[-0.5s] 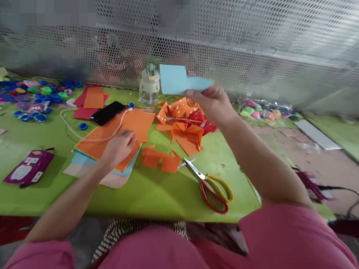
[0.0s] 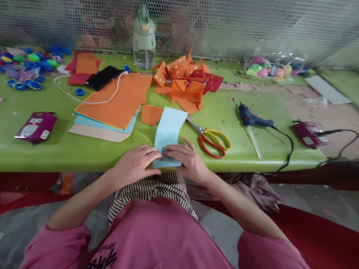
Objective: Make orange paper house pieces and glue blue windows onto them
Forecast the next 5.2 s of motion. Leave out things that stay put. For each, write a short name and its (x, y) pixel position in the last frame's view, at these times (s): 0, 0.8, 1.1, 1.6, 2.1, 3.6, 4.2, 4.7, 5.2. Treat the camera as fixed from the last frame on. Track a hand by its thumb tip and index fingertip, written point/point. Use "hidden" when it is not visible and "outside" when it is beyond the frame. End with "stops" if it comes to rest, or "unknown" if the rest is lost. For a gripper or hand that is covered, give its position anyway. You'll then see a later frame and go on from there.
light blue paper piece: (169, 136) (162, 125) (162, 125) (161, 125) (161, 125) (166, 119) (167, 141) (163, 138) (154, 152)
left hand: (161, 170)/(160, 156) (160, 154)/(158, 156) (158, 152)/(157, 154) (157, 151)/(155, 154) (150, 155)/(154, 152) (159, 159)/(160, 150) (157, 159)/(159, 154) (171, 175)/(168, 152) (164, 178)/(159, 159)
right hand: (171, 159)/(163, 155) (172, 152)/(172, 153) (172, 152)/(173, 153) (171, 151)/(173, 152) (172, 151)/(173, 152) (172, 164)/(171, 152) (171, 164)/(170, 152) (170, 164)/(170, 152) (167, 166)/(168, 151)

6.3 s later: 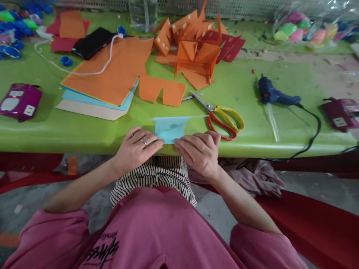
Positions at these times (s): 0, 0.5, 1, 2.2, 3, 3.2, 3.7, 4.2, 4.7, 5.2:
light blue paper piece: (171, 129) (164, 143) (176, 156) (156, 124) (151, 127) (154, 130) (156, 140) (144, 148) (144, 153) (141, 157)
red and yellow handled scissors: (217, 116) (217, 116) (217, 116) (217, 117) (209, 166) (209, 164) (206, 164) (205, 167) (203, 172) (200, 172)
left hand: (159, 144)/(164, 142) (166, 110)/(159, 117) (190, 141)/(179, 148) (144, 90)/(133, 97) (158, 104)/(147, 111) (163, 109)/(152, 116) (162, 125)/(149, 124) (162, 131)/(157, 126) (162, 142)/(158, 139) (160, 144)/(158, 142)
right hand: (178, 143)/(172, 140) (191, 136)/(195, 145) (189, 131)/(182, 127) (221, 127)/(223, 117) (221, 184)/(192, 170) (219, 181)/(189, 168) (215, 184)/(188, 171) (205, 187)/(186, 173) (211, 190)/(184, 178) (210, 191)/(179, 177)

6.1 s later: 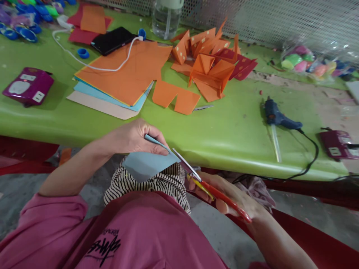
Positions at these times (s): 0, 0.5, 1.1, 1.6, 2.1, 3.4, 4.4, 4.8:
light blue paper piece: (149, 162) (148, 163) (153, 155) (152, 159) (152, 160) (155, 165) (153, 166) (151, 167)
left hand: (168, 154)/(165, 151) (168, 155)/(164, 150) (170, 146)/(165, 148) (168, 150)/(166, 150) (167, 153)/(165, 151) (169, 159)/(168, 158) (167, 159)/(169, 157) (166, 160)/(172, 156)
right hand: (220, 209)/(196, 193) (224, 210)/(193, 192) (226, 207)/(193, 190) (225, 208)/(194, 194) (208, 205)/(191, 196) (229, 211)/(192, 201) (230, 213)/(191, 199) (204, 200)/(190, 197)

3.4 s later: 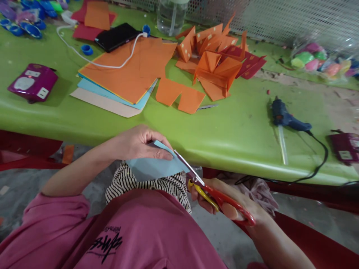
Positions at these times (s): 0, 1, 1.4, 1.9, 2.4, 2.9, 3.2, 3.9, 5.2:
light blue paper piece: (157, 164) (155, 165) (153, 166) (160, 140) (167, 114) (173, 123) (177, 125) (177, 120) (175, 110)
red and yellow handled scissors: (208, 190) (206, 191) (206, 189) (206, 169) (211, 144) (217, 137) (208, 138) (203, 114) (240, 132)
left hand: (172, 158)/(171, 157) (170, 158)/(172, 157) (169, 159)/(175, 156) (164, 103)/(170, 108) (156, 81)/(164, 82) (172, 96)/(180, 91) (174, 90)/(182, 93) (174, 159)/(177, 138) (166, 144)/(164, 144)
right hand: (233, 213)/(195, 201) (235, 216)/(193, 200) (207, 201)/(192, 198) (223, 190)/(195, 180) (191, 158)/(193, 155) (188, 150)/(198, 144) (183, 151)/(195, 147) (180, 130)/(195, 133) (178, 145)/(175, 146)

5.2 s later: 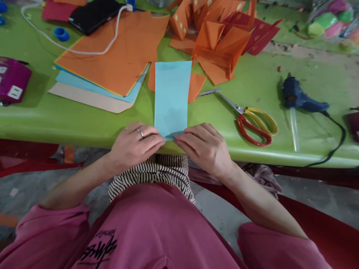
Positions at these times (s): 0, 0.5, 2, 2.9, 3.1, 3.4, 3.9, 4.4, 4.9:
light blue paper piece: (172, 100) (175, 95) (176, 95) (174, 101) (175, 114) (196, 122) (180, 134) (164, 111) (175, 97)
red and yellow handled scissors: (247, 119) (247, 119) (247, 119) (247, 119) (247, 119) (249, 117) (281, 121) (226, 131) (261, 94)
left hand: (164, 140)/(162, 139) (161, 130)/(157, 133) (159, 138)/(171, 138) (161, 139)/(156, 134) (173, 140)/(171, 131) (171, 146)/(174, 143) (179, 123)/(170, 125) (173, 108)/(162, 111) (163, 101)/(150, 101)
right hand: (177, 139)/(175, 140) (178, 134)/(180, 136) (187, 142)/(176, 135) (209, 140)/(208, 127) (243, 129)/(248, 114) (254, 132)/(252, 118) (260, 129)/(267, 128) (188, 144)/(196, 140) (191, 116)/(215, 113)

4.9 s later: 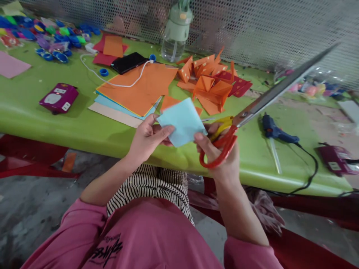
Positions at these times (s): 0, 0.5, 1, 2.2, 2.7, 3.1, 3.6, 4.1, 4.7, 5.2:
light blue paper piece: (182, 123) (176, 119) (186, 127) (186, 129) (186, 129) (185, 130) (183, 132) (180, 140) (172, 154) (170, 158)
red and yellow handled scissors: (233, 127) (211, 181) (209, 178) (207, 175) (206, 175) (204, 177) (204, 177) (204, 176) (209, 190) hidden
left hand: (176, 124)/(164, 123) (180, 112)/(175, 110) (190, 124)/(187, 108) (188, 126)/(186, 111) (188, 126)/(186, 111) (188, 127)/(187, 112) (186, 127)/(180, 128) (187, 137)/(181, 137) (181, 151)/(180, 146) (177, 160)/(178, 158)
right hand: (193, 135)/(208, 136) (208, 202)/(200, 192) (208, 195)/(200, 191) (213, 190)/(195, 185) (213, 190)/(198, 190) (213, 191)/(204, 195) (208, 190)/(206, 195) (214, 195)/(205, 196) (232, 219)/(208, 209) unknown

